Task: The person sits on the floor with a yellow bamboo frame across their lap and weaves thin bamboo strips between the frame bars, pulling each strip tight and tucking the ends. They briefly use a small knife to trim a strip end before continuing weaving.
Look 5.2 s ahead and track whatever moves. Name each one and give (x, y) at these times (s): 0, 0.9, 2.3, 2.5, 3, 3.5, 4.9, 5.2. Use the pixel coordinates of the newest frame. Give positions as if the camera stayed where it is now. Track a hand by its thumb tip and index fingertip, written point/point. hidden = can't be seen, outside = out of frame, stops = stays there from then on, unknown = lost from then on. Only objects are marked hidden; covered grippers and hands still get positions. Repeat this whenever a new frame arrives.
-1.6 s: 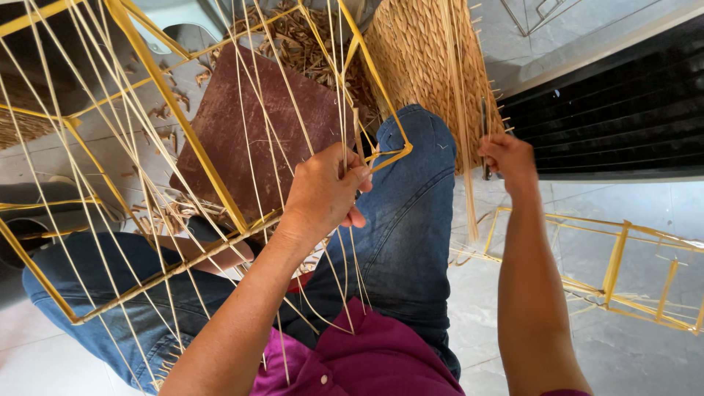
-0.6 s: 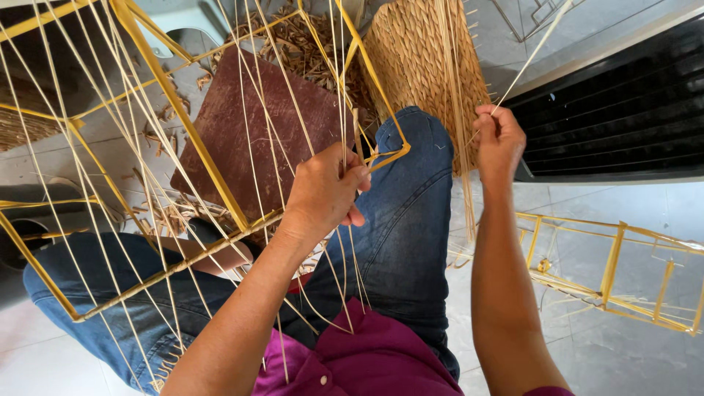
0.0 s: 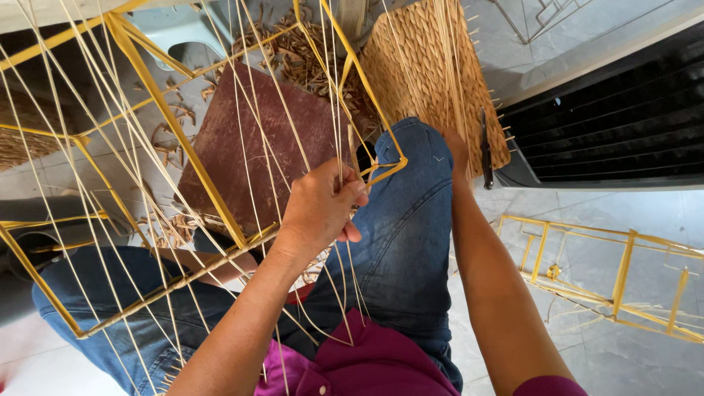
pair of thin bamboo strips: (405, 66) (621, 127) (369, 108) (369, 124) (374, 139) (368, 151) stops
left hand: (360, 183)/(358, 188) (363, 182)/(360, 187) (367, 170)/(360, 179) (367, 174)/(360, 179) (366, 173)/(356, 166) (361, 175)/(356, 166) (362, 167)/(372, 175) (363, 166)/(368, 174)
right hand: (425, 128)/(430, 128) (594, 124)/(592, 122) (370, 147)/(364, 128) (376, 162)/(369, 143) (371, 213)/(362, 217) (384, 247)/(383, 251) (376, 189)/(366, 171) (360, 180)/(351, 174)

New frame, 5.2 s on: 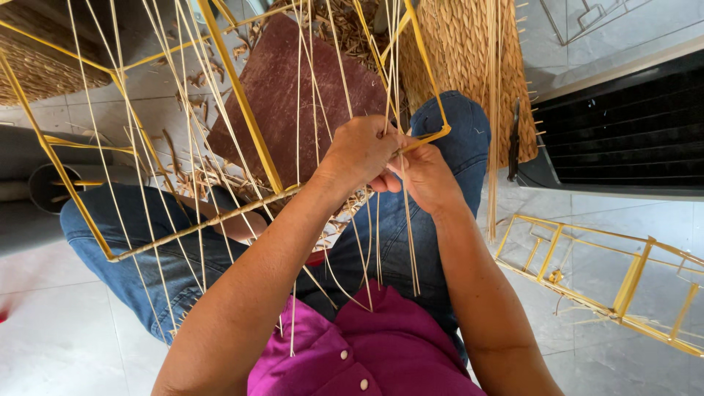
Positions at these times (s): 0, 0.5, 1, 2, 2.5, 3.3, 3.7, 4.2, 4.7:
yellow box-shaped frame with thin ribs: (240, 90) (241, 91) (238, 83) (241, 94) (234, 94) (238, 107) (240, 123) (253, 153) (251, 144)
pair of thin bamboo strips: (398, 126) (397, 127) (398, 115) (383, 108) (399, 117) (390, 110) (391, 97) hidden hidden
left hand: (397, 137)/(400, 147) (398, 141)/(398, 143) (388, 126)/(389, 102) (410, 152)/(405, 164) (402, 154)/(398, 167) (411, 172)/(411, 171) (411, 190)/(410, 191) (414, 210)/(410, 207) (417, 197)/(413, 195)
right hand: (388, 154)/(380, 147) (428, 148)/(423, 163) (426, 119)/(417, 134) (448, 170)/(433, 175) (404, 176)/(400, 154) (443, 116)/(437, 133) outside outside outside

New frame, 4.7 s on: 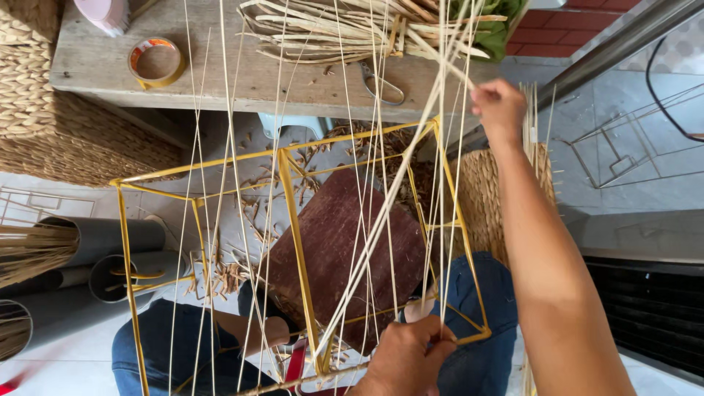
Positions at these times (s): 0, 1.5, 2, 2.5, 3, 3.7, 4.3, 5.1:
yellow box-shaped frame with thin ribs: (297, 264) (296, 230) (300, 233) (297, 234) stops
flat dried straw strand: (453, 68) (548, 339) (504, 298) (523, 296) (510, 317) (541, 329) (522, 320) (535, 286)
left hand: (451, 345)/(448, 342) (441, 312)/(443, 289) (444, 304)/(440, 312) (446, 305)/(444, 311) (437, 307)/(436, 304) (444, 314)/(440, 306) (444, 315)/(442, 314) (446, 304)/(435, 294)
right hand: (473, 89)/(477, 89) outside (614, 359)/(602, 327) (590, 301)/(564, 276) (610, 346)/(601, 334) (490, 318)/(488, 307) (456, 309)/(457, 307) (460, 306)/(452, 303)

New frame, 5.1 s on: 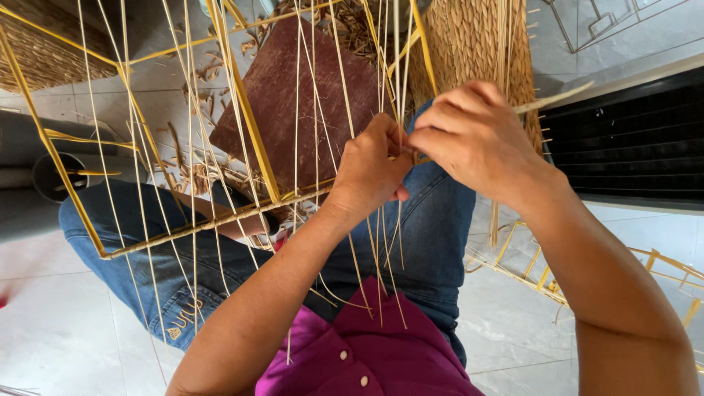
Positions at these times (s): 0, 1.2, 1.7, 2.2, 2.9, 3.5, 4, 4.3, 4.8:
flat dried straw strand: (500, 113) (399, 204) (443, 190) (402, 108) (397, 105) (393, 95) (392, 97) (388, 94) (384, 86)
thin bamboo strip: hidden hidden hidden hidden (499, 138) (583, 95) (520, 63) (419, 78) (407, 101)
left hand: (412, 152)/(400, 145) (410, 143)/(402, 170) (410, 154)/(415, 157) (408, 157)/(404, 170) (409, 159)/(400, 166) (408, 149)/(400, 158) (406, 149)/(399, 157) stops
right hand: (425, 150)/(417, 145) (406, 178)/(398, 172) (438, 150)/(424, 163) (520, 118)/(517, 117) (498, 158)/(494, 156) outside/(677, 94) (602, 1)/(583, 26) (423, 49)/(424, 47) (406, 49)/(407, 50)

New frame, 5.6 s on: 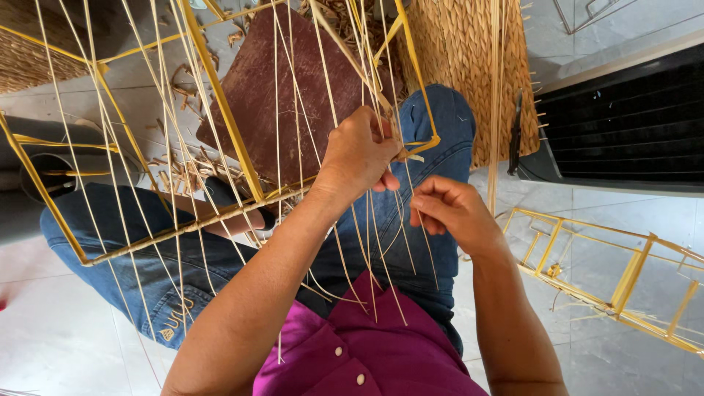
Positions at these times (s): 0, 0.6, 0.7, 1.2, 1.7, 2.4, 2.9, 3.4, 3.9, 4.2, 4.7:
flat dried straw strand: (352, 61) (352, 61) (353, 63) (373, 131) (427, 168) (478, 173) (428, 63) (419, 162) (467, 148) (452, 145) (440, 56)
thin bamboo strip: (397, 116) (397, 132) (399, 137) (397, 135) (397, 141) (397, 140) (398, 139) (398, 137) (400, 138) (402, 129) hidden
left hand: (397, 141)/(384, 138) (394, 144)/(392, 128) (393, 142)/(394, 132) (396, 131)/(397, 141) (396, 126)/(400, 140) (400, 148)/(389, 141) (409, 139)/(399, 142) (399, 140)/(402, 147) (399, 147)/(393, 105) (413, 153)/(400, 131) (418, 145)/(408, 157)
right hand: (418, 199)/(416, 205) (419, 172)/(407, 150) (405, 166)/(396, 133) (386, 157)/(379, 148) (429, 178)/(437, 175) (462, 142)/(437, 158) (450, 156)/(435, 152) (430, 168)/(423, 166) (452, 118)/(427, 125) (429, 106)/(411, 119) (424, 169)/(418, 158)

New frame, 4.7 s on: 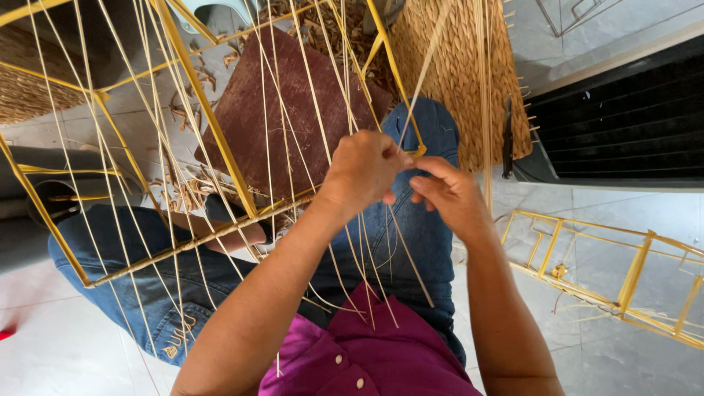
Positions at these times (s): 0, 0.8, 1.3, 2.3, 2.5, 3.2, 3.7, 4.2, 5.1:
flat dried straw strand: (425, 68) (399, 67) hidden hidden hidden hidden hidden hidden hidden
pair of thin bamboo strips: hidden hidden (481, 113) (630, 226) (617, 162) (546, 48) (465, 45) (534, 56) (400, 107)
left hand: (409, 154)/(401, 166) (400, 154)/(398, 160) (400, 156)/(394, 165) (402, 150)/(394, 157) (402, 150)/(393, 155) stops
right hand: (417, 177)/(411, 167) (491, 98)/(472, 95) (487, 138)/(492, 139) (620, 218)/(621, 218) outside/(683, 166) outside (496, 7)/(496, 6) (612, 16)/(605, 12) (445, 70)/(438, 69)

